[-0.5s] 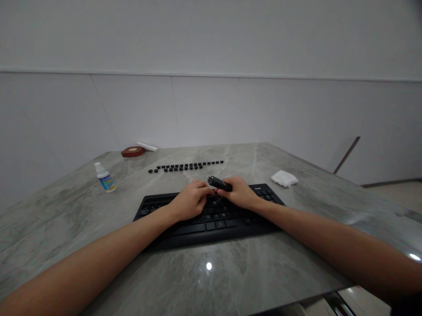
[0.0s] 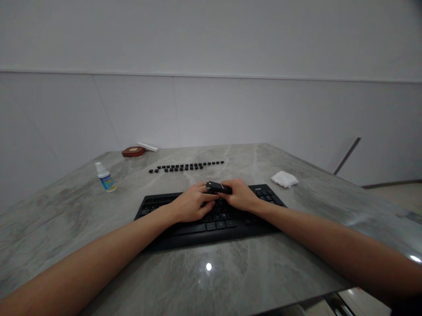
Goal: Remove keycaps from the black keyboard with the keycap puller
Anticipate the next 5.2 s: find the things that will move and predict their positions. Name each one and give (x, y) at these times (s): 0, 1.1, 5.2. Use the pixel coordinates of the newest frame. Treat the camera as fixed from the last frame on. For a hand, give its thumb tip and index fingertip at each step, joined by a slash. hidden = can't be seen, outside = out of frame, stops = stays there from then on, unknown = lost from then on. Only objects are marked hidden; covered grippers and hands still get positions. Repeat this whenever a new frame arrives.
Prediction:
black key-fob-shaped prying tool: (219, 188) (217, 190) (216, 206)
right hand: (222, 193)/(224, 199) (223, 196)/(226, 201) (217, 199)/(211, 194)

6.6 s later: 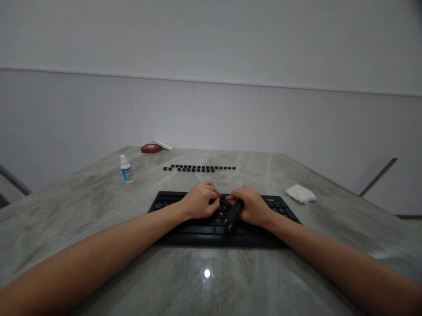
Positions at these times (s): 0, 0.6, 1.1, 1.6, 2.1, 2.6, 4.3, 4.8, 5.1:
black key-fob-shaped prying tool: (233, 216) (230, 227) (232, 198) (232, 191) (232, 185) (233, 181) hidden (228, 189) (227, 183)
left hand: (219, 200)/(220, 206) (220, 202)/(221, 208) (223, 206)/(225, 208) (223, 208)/(234, 209) (225, 209)/(234, 205) (230, 209)/(229, 212) unknown

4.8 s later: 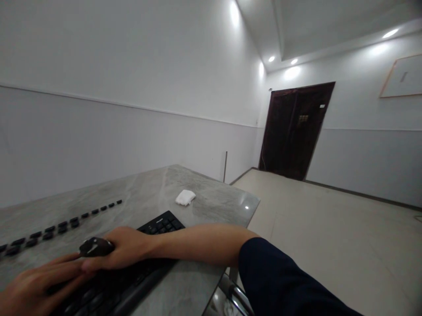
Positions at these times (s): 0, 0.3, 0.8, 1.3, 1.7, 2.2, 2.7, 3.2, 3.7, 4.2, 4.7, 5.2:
black key-fob-shaped prying tool: (96, 248) (97, 237) (104, 254) (110, 280) (107, 289) (100, 250) (96, 244) (95, 250) (101, 241) (128, 216) (115, 226) (102, 240)
small thin metal pry tool: hidden hidden hidden hidden hidden hidden hidden hidden hidden (63, 272) (54, 258) (47, 264)
right hand: (81, 278)/(94, 266) (92, 260)/(89, 256) (103, 264)/(95, 257) (106, 272)/(100, 268) (112, 271)/(103, 269) (108, 258)/(106, 254) (105, 260)/(97, 271) (106, 263)/(101, 273) (109, 258)/(101, 269) (106, 240)/(98, 240) (102, 237)/(95, 243) (88, 254)/(87, 248)

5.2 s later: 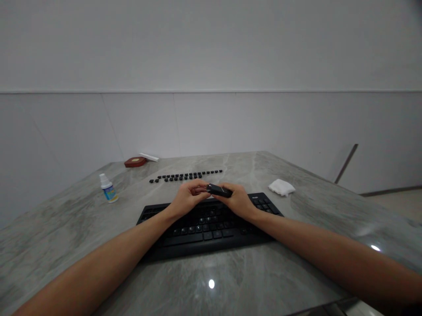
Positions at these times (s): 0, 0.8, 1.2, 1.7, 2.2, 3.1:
black key-fob-shaped prying tool: (219, 190) (221, 184) (221, 161) (209, 164) (206, 168) hidden
small black keycap: (211, 192) (213, 194) (216, 171) (206, 173) (206, 176) hidden
left hand: (211, 195)/(210, 190) (212, 197)/(212, 195) (197, 195)/(200, 188) (196, 196)/(202, 194) stops
right hand: (213, 195)/(211, 191) (214, 191)/(213, 194) (216, 170)/(217, 172) (207, 172)/(208, 173) (206, 175)/(207, 176) unknown

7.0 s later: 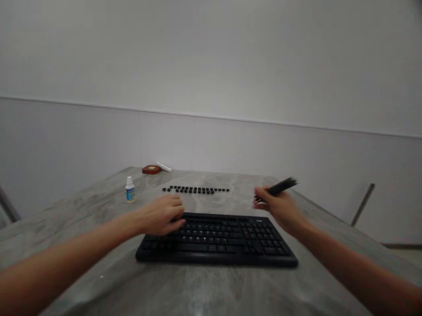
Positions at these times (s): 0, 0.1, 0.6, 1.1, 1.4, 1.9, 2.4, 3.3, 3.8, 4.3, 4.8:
black key-fob-shaped prying tool: (280, 187) (253, 200) (243, 214) (234, 230) (233, 228) (229, 218) (228, 214) (228, 213) (229, 210) (227, 214) (225, 216)
small thin metal pry tool: hidden (208, 213) (215, 216) (216, 215) (217, 215) (216, 214) (215, 212) (216, 213) (217, 213) hidden hidden
left hand: (183, 216)/(178, 216) (207, 214)/(211, 215) (216, 222)/(221, 226) (220, 224)/(223, 224) (220, 224)/(226, 222) (218, 220)/(222, 223) (223, 220)/(220, 219) (223, 220)/(224, 220) (222, 220)/(225, 221) (224, 220)/(222, 219) (227, 226)/(221, 222)
right hand: (255, 187)/(253, 189) (235, 202)/(238, 203) (226, 219)/(227, 218) (234, 229)/(226, 225) (237, 227)/(228, 222) (232, 224)/(229, 222) (229, 222)/(230, 222) stops

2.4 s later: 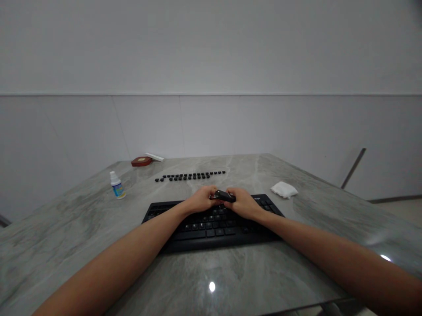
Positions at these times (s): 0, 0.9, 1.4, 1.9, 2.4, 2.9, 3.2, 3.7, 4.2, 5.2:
black key-fob-shaped prying tool: (225, 196) (225, 195) (226, 192) (224, 195) (222, 198) (221, 200) (220, 202) (219, 207) (217, 210) (217, 217)
right hand: (227, 203)/(228, 203) (228, 204)/(225, 205) (228, 204)/(224, 203) (227, 202)/(227, 205) (226, 203)/(227, 205) (226, 204)/(225, 205) (228, 204)/(225, 206) (230, 207)/(226, 212) (230, 208)/(228, 213) (231, 211)/(227, 214)

